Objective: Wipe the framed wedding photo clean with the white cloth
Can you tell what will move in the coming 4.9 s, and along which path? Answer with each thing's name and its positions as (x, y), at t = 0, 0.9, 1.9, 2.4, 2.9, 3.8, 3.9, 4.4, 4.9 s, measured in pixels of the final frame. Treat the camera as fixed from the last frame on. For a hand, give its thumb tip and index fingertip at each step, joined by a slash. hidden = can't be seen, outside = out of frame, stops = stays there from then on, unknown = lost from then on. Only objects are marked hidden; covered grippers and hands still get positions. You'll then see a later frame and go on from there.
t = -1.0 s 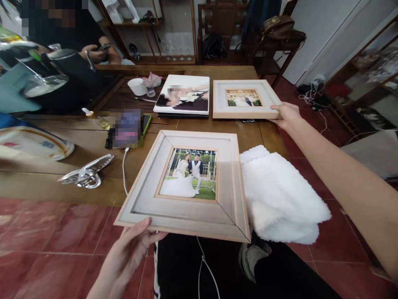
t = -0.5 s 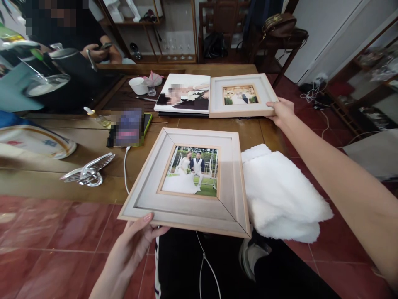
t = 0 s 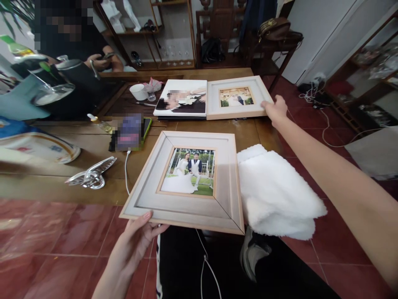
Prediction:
wooden framed wedding photo of couple on green lawn: (188, 172) (192, 166) (204, 170) (204, 170) (205, 164) (211, 161) stops
fluffy white cloth: (279, 193) (307, 151) (234, 128) (234, 136) (321, 66) (248, 128) (248, 128) (249, 128) (251, 147)
left hand: (157, 214)/(152, 202) (150, 200)/(150, 189) (219, 139)/(216, 136) (207, 132)/(206, 132) (185, 141)/(182, 131) (189, 157)/(192, 147) (189, 158)/(191, 146) (186, 153)/(191, 143) (187, 153)/(193, 143)
right hand: (260, 102)/(264, 94) (309, 155)/(322, 170) (246, 131)/(246, 118) (244, 142)/(252, 110) (310, 110)/(333, 48) (244, 145)/(229, 139) (244, 145)/(229, 139) (245, 145)/(229, 135) (247, 170)/(227, 164)

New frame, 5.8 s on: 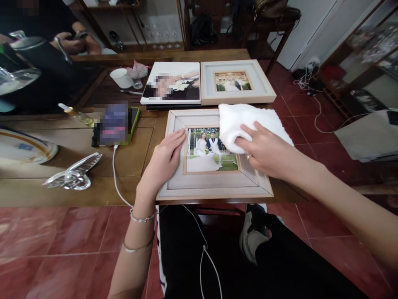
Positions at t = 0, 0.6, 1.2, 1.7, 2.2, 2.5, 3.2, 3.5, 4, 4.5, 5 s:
fluffy white cloth: (252, 130) (249, 118) (275, 171) (221, 168) (253, 168) (221, 157) (216, 109) (263, 107) (284, 152) (268, 132) (267, 138)
left hand: (183, 144)/(191, 135) (183, 145)/(190, 136) (176, 149)/(191, 137) (176, 149)/(192, 137) (178, 147)/(191, 137) (180, 147)/(192, 137) (176, 150)/(193, 138) stops
right hand: (248, 151)/(235, 148) (244, 140)/(231, 128) (263, 198)/(251, 195) (207, 199)/(202, 196) (233, 204)/(223, 197) (208, 183)/(195, 175) (211, 125)/(199, 128) (256, 121)/(244, 123) (269, 176)/(251, 175) (259, 148)/(243, 146) (255, 164)/(240, 153)

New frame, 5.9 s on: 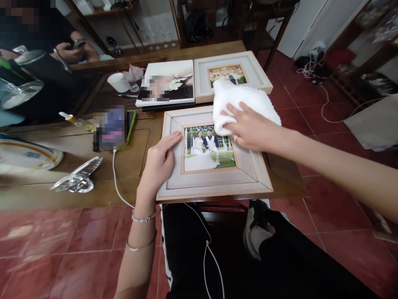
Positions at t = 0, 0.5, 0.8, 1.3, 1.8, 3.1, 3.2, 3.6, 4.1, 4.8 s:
fluffy white cloth: (245, 111) (252, 165) (243, 129) (247, 145) (245, 142) (224, 110) (226, 123) (234, 173) (216, 113) (217, 133)
right hand: (231, 134)/(221, 129) (234, 198)/(219, 188) (220, 144)/(215, 135) (228, 173)/(219, 170) (221, 152)/(209, 143) (224, 129)/(203, 131) (226, 145)/(205, 147) (230, 208)/(205, 201) (213, 136)/(193, 135) (212, 157)/(191, 152)

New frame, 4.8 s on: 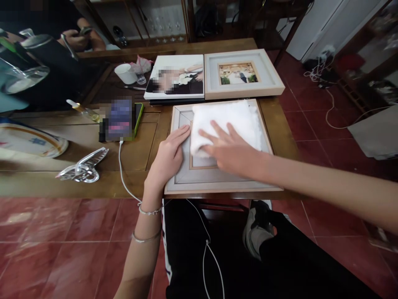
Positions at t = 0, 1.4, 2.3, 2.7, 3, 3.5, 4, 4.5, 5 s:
fluffy white cloth: (226, 131) (208, 123) (295, 147) (270, 98) (285, 129) (261, 116) (203, 97) (278, 99) (301, 162)
left hand: (180, 145)/(196, 131) (182, 140)/(188, 116) (193, 142)/(197, 129) (191, 142)/(195, 129) stops
right hand: (220, 154)/(198, 149) (193, 151)/(184, 150) (288, 176)/(274, 180) (262, 122)/(247, 126) (269, 158)/(257, 158) (253, 136)/(234, 132) (202, 118)/(188, 121) (264, 113)/(250, 117) (282, 197)/(270, 197)

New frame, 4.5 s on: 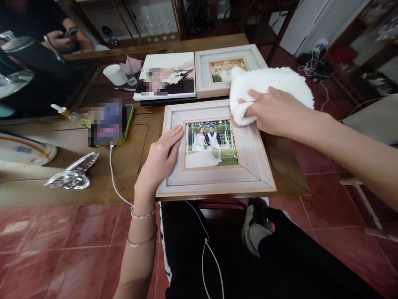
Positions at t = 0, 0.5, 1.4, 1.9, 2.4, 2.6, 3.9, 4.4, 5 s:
fluffy white cloth: (270, 95) (294, 158) (271, 122) (272, 141) (251, 103) (262, 139) (248, 177) (234, 99) (242, 176)
right hand: (256, 109)/(243, 115) (276, 194)/(264, 195) (247, 146)/(240, 146) (248, 172)/(239, 166) (239, 130)/(229, 127) (247, 177)/(234, 169) (237, 232)/(216, 215) (228, 129)/(208, 124) (233, 231)/(210, 215)

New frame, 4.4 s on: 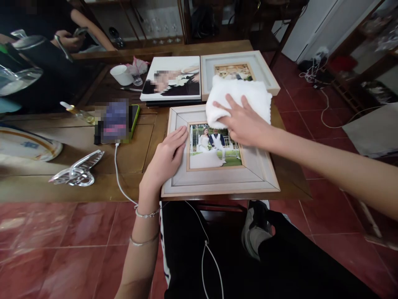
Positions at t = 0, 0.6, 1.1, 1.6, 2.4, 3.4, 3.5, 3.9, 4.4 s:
fluffy white cloth: (239, 102) (245, 178) (228, 110) (231, 161) (218, 109) (226, 112) (214, 118) (212, 160) (293, 150)
left hand: (187, 143)/(195, 132) (186, 143)/(193, 132) (186, 143)/(193, 132) (185, 143)/(194, 132) (182, 141)/(192, 128) (181, 137)/(183, 118) (178, 135)/(176, 112) (177, 134)/(176, 113) (187, 143)/(192, 131)
right hand: (232, 131)/(212, 126) (236, 232)/(213, 215) (221, 134)/(201, 128) (214, 202)/(201, 194) (208, 136)/(193, 130) (216, 139)/(199, 134) (205, 147)/(191, 143) (190, 194)/(188, 191) (282, 187)/(270, 192)

